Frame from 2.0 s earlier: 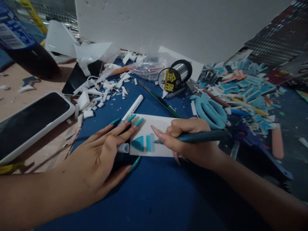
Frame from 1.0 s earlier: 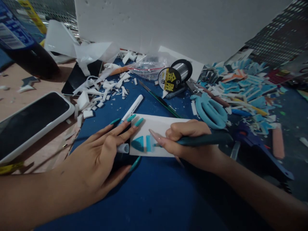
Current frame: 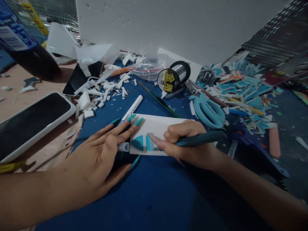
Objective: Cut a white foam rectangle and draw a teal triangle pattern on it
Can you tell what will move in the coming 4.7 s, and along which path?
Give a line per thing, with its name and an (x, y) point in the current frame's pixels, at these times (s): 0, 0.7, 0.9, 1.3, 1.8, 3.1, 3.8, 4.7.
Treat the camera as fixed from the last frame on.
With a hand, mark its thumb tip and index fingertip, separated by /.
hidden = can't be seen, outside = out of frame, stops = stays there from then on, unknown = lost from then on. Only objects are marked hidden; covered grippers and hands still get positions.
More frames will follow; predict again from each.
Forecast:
teal marker: (192, 141) (191, 139) (192, 139) (193, 135) (192, 142) (175, 157) (169, 180) (154, 151)
translucent gray marker cap: (124, 147) (124, 147) (124, 147) (124, 147) (124, 147) (126, 147) (119, 174) hidden
left hand: (129, 155)/(136, 137) (129, 157)/(132, 137) (129, 157)/(132, 140) (129, 157)/(134, 138) (131, 157)/(135, 140) (130, 159)/(134, 135) (108, 164)/(121, 169) (117, 155)/(125, 150)
right hand: (154, 139)/(186, 145) (155, 135)/(186, 143) (155, 135)/(184, 143) (158, 129)/(186, 141) (156, 141)/(188, 146) (160, 142)/(153, 156) (146, 209)/(156, 200) (151, 151)/(165, 140)

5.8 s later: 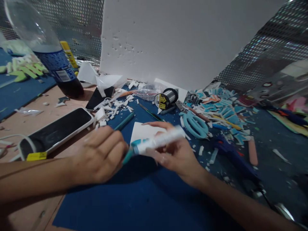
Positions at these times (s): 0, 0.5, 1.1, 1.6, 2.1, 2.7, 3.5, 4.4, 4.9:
white marker with blue tip: (160, 140) (173, 193) (181, 136) (179, 141) (178, 141) (177, 141) (178, 143) (178, 146) (178, 147)
translucent blue marker cap: (136, 150) (132, 147) (128, 145) stops
left hand: (122, 147)/(122, 152) (131, 181)/(133, 170) (137, 166)/(136, 141) (132, 153)/(140, 127) (132, 159)/(142, 139) (131, 159)/(142, 135) (132, 159)/(141, 137) (130, 157)/(140, 132) (130, 159)/(140, 131)
right hand: (149, 146)/(150, 136) (147, 171)/(131, 165) (164, 123)/(165, 132) (152, 135)/(171, 144) (152, 134)/(171, 145) (154, 134)/(172, 146) (154, 137)/(169, 151) (155, 143)/(175, 150) (155, 145)/(177, 148)

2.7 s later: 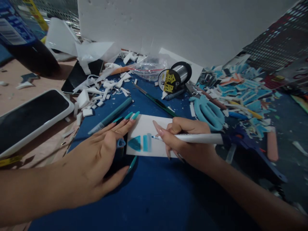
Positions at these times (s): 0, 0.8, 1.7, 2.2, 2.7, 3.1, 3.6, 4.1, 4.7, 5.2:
white marker with blue tip: (190, 138) (191, 140) (192, 145) (192, 147) (197, 139) (193, 138) (193, 137) (194, 139) (195, 144) (194, 146)
left hand: (126, 161)/(140, 131) (127, 161)/(139, 134) (125, 158)/(137, 126) (125, 160)/(138, 123) (126, 159)/(139, 125) (127, 161)/(138, 130) (126, 160)/(141, 128) (126, 159)/(144, 124) (124, 160)/(140, 117) (125, 160)/(144, 124)
right hand: (157, 128)/(182, 144) (158, 131)/(178, 151) (159, 139)/(188, 151) (158, 142)/(191, 149) (162, 131)/(187, 149) (158, 129)/(176, 148) (159, 129)/(183, 146) (160, 130)/(186, 147) (161, 141)/(192, 148) (159, 144)/(188, 149)

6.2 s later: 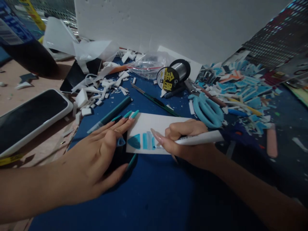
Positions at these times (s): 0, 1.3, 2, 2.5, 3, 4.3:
left hand: (125, 157)/(140, 120) (124, 157)/(141, 118) (125, 157)/(139, 119) (125, 158)/(139, 124) stops
right hand: (157, 135)/(185, 146) (159, 127)/(183, 142) (160, 131)/(188, 147) (158, 137)/(190, 146) (158, 141)/(189, 147) (160, 126)/(186, 142)

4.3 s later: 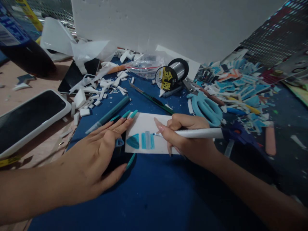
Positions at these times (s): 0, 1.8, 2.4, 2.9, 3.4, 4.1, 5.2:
white marker with blue tip: (191, 133) (190, 143) (194, 135) (191, 134) (190, 136) (189, 137) (189, 135)
left hand: (123, 156)/(137, 124) (122, 159)/(138, 122) (122, 156)/(138, 125) (123, 158)/(137, 121) (123, 158)/(131, 119) (124, 158)/(130, 119) (123, 157)/(128, 119)
right hand: (159, 125)/(185, 141) (156, 141)/(186, 146) (160, 128)/(186, 143) (158, 128)/(185, 141) (154, 130)/(179, 142) (154, 132)/(181, 143) (153, 128)/(177, 141)

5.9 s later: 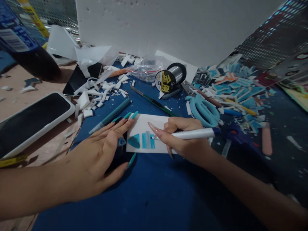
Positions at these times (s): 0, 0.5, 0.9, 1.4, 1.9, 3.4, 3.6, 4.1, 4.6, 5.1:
white marker with blue tip: (187, 135) (188, 134) (188, 133) (188, 133) (189, 139) (191, 134) (190, 136) (190, 135) (188, 137) (205, 127)
left hand: (125, 157)/(136, 124) (126, 156)/(134, 123) (125, 156)/(137, 125) (126, 157)/(138, 126) (125, 157)/(133, 125) (123, 156)/(131, 120) (123, 156)/(129, 120) (125, 157)/(132, 120) (125, 158)/(132, 121) (124, 154)/(130, 129)
right hand: (153, 130)/(179, 143) (154, 127)/(177, 140) (156, 127)/(180, 139) (157, 126)/(180, 140) (157, 135)/(186, 142) (158, 127)/(183, 139) (156, 133)/(185, 143) (155, 129)/(183, 138) (152, 133)/(179, 140) (190, 106)/(179, 118)

